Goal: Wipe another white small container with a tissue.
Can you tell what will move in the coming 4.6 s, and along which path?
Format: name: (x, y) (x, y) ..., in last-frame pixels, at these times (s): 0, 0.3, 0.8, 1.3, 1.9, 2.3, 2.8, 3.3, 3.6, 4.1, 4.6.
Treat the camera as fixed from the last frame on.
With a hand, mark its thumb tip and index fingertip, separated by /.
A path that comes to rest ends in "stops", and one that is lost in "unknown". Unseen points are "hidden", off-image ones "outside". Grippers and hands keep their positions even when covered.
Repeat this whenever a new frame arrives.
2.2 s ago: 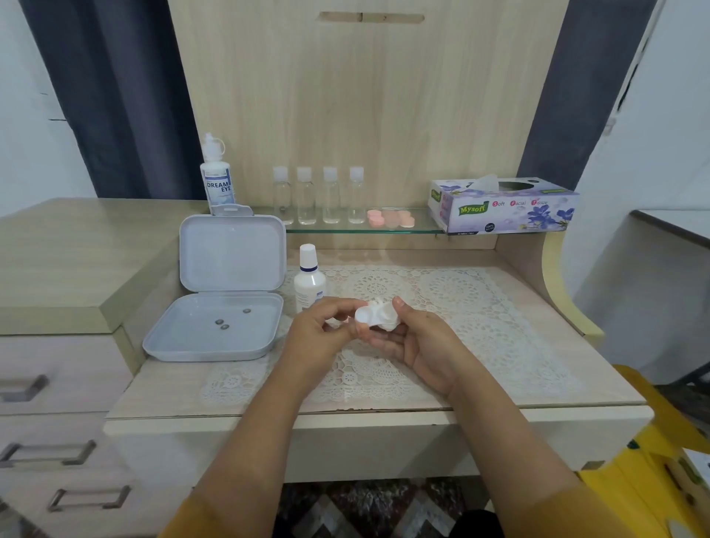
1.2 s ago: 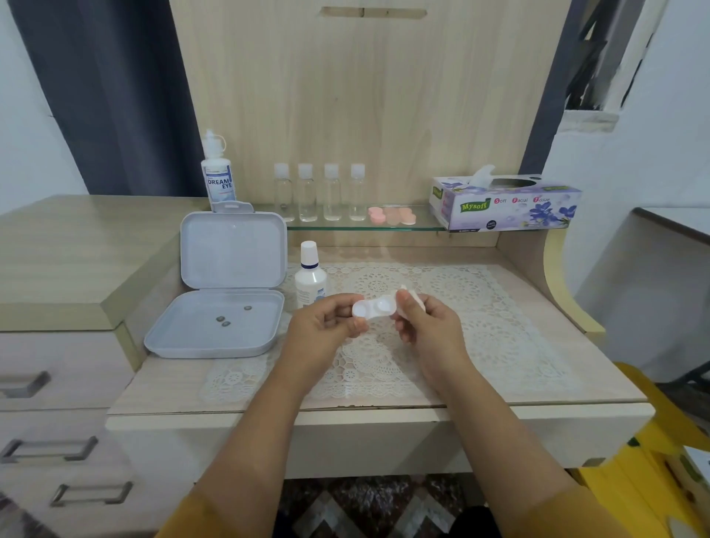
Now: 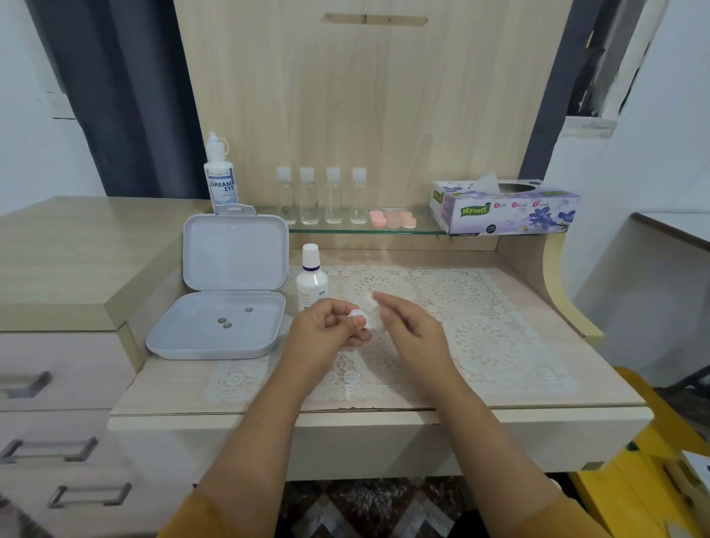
white contact lens case: (364, 319) (357, 315) (359, 318) (358, 318) (357, 317) (359, 314) (364, 326) (364, 328) (365, 329) (372, 333) (375, 340)
crumpled white tissue: (376, 315) (382, 318) (382, 323) (378, 325) (383, 328) (374, 304) (382, 325) (380, 330) (385, 326) (411, 309) (392, 302)
left hand: (360, 320)/(359, 312) (353, 311)/(351, 307) (353, 317)/(352, 309) (353, 316)/(351, 309) (349, 317)/(349, 308) (359, 322)/(355, 307) (368, 344)/(362, 330) (360, 345)/(363, 337) (370, 345)/(366, 327) (366, 334)/(364, 316) (356, 312)/(348, 329)
right hand: (381, 313)/(372, 292) (373, 322)/(377, 300) (377, 325)/(374, 311) (371, 329)/(368, 313) (365, 327)/(368, 322) (381, 314)/(381, 302) (372, 326)/(369, 308) (364, 330)/(359, 314) (374, 324)/(370, 308) (406, 309)/(402, 286) (397, 303)/(398, 303)

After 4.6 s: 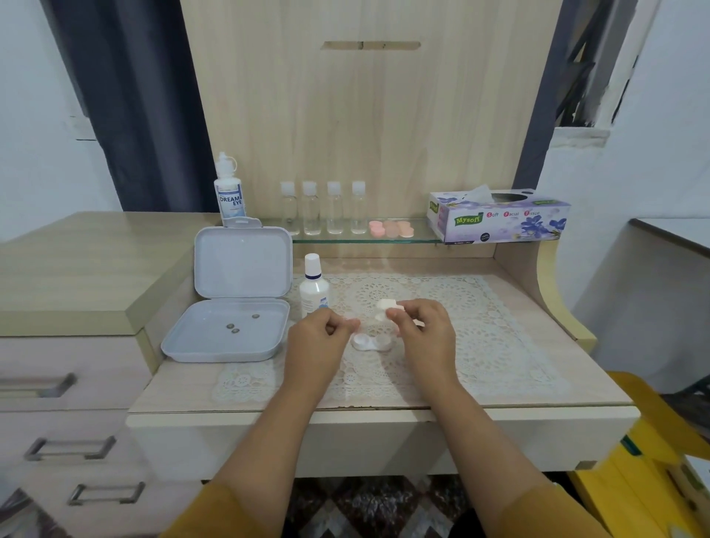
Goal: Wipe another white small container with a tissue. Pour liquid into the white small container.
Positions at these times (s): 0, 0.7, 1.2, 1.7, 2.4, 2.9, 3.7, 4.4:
crumpled white tissue: (388, 307) hidden hidden (390, 329) (390, 324) (400, 314) (240, 361) outside
left hand: (355, 317)/(347, 333) (349, 348)/(364, 346) (352, 350)/(358, 350) (362, 348)/(362, 342) (363, 346)/(359, 337) (354, 329)/(356, 323) (216, 352)/(223, 359) outside
right hand: (393, 308)/(393, 308) (349, 359)/(362, 348) (359, 347)/(352, 345) (399, 326)/(390, 310) (398, 321)/(398, 308) (398, 315)/(400, 301) (246, 356)/(242, 351) outside

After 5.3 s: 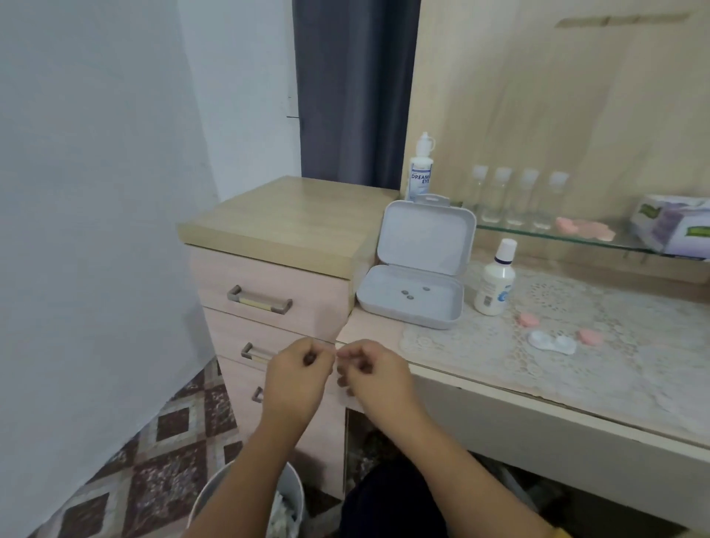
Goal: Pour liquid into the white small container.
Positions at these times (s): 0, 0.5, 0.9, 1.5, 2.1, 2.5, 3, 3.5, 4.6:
white contact lens case: (552, 343) (552, 343) (552, 343) (552, 343) (552, 343) (552, 343) (554, 342) (589, 320) (587, 319)
white solution bottle with blue neck ring: (495, 287) (495, 287) (501, 275) (496, 279) (497, 281) (498, 282) (508, 281) (520, 290) (527, 298)
white bottle cap: (507, 250) (507, 250) (508, 248) (513, 245) (550, 254) (558, 303) (573, 300) stops
left hand: (325, 355)/(329, 367) (479, 285)/(490, 281) (516, 286)/(500, 256) (513, 288)/(502, 273) (514, 291)/(501, 274) (516, 291)/(503, 274) (525, 294)/(518, 274) (527, 307)/(528, 271) (547, 318)/(542, 282)
right hand: (346, 366)/(334, 357) (539, 307)/(534, 295) (524, 251)/(529, 241) (504, 246)/(501, 243) (545, 253)/(539, 243) (553, 302)/(547, 289) (551, 344)/(558, 330) (592, 322)/(593, 314) (590, 321)/(592, 314)

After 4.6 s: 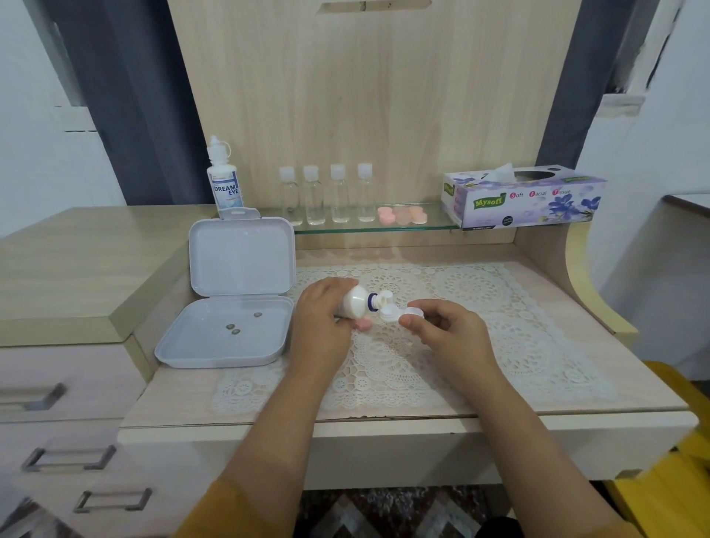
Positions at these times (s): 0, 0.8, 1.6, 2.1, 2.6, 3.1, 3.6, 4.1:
white solution bottle with blue neck ring: (353, 302) (354, 301) (354, 301) (354, 301) (351, 297) (361, 299) (371, 303) (372, 304)
left hand: (371, 319)/(359, 283) (368, 316)/(358, 283) (362, 316)/(360, 285) (361, 313)/(359, 284) (355, 315)/(354, 277) (360, 320)/(361, 277) (367, 322)/(373, 288) (357, 322)/(371, 288)

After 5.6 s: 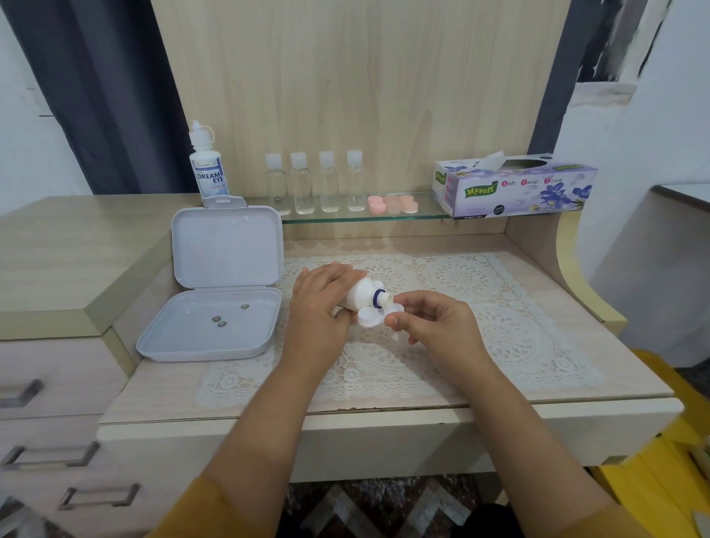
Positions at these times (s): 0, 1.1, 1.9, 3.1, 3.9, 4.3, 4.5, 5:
white solution bottle with blue neck ring: (362, 294) (315, 281) stops
pink lens case lid: (352, 314) (352, 314) (354, 313) (366, 303) (379, 310) stops
left hand: (346, 311)/(361, 273) (335, 287)/(313, 269) (334, 301)/(347, 294) (369, 302)/(368, 303) (380, 312)/(381, 310) (378, 310)/(379, 306) (378, 308)/(380, 291) (383, 317)/(372, 311)

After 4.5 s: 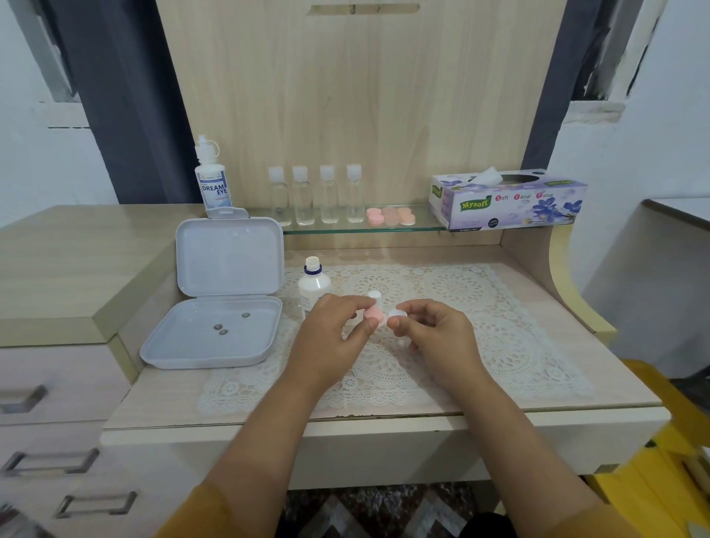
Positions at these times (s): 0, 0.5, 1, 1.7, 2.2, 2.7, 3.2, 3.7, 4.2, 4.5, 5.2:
left hand: (375, 317)/(378, 301) (381, 326)/(369, 320) (375, 318)/(374, 312) (378, 319)/(379, 308) (381, 322)/(368, 290) (375, 320)/(372, 292) (378, 322)/(379, 314) (380, 325)/(379, 303) (375, 320)/(375, 304) stops
right hand: (388, 319)/(393, 311) (385, 322)/(393, 312) (387, 321)/(392, 312) (387, 322)/(393, 313) (387, 320)/(394, 312) (388, 320)/(394, 312) (386, 323)/(390, 315) (388, 319)/(394, 311) (434, 305)/(429, 293) (401, 322)/(406, 311) (402, 329)/(399, 316)

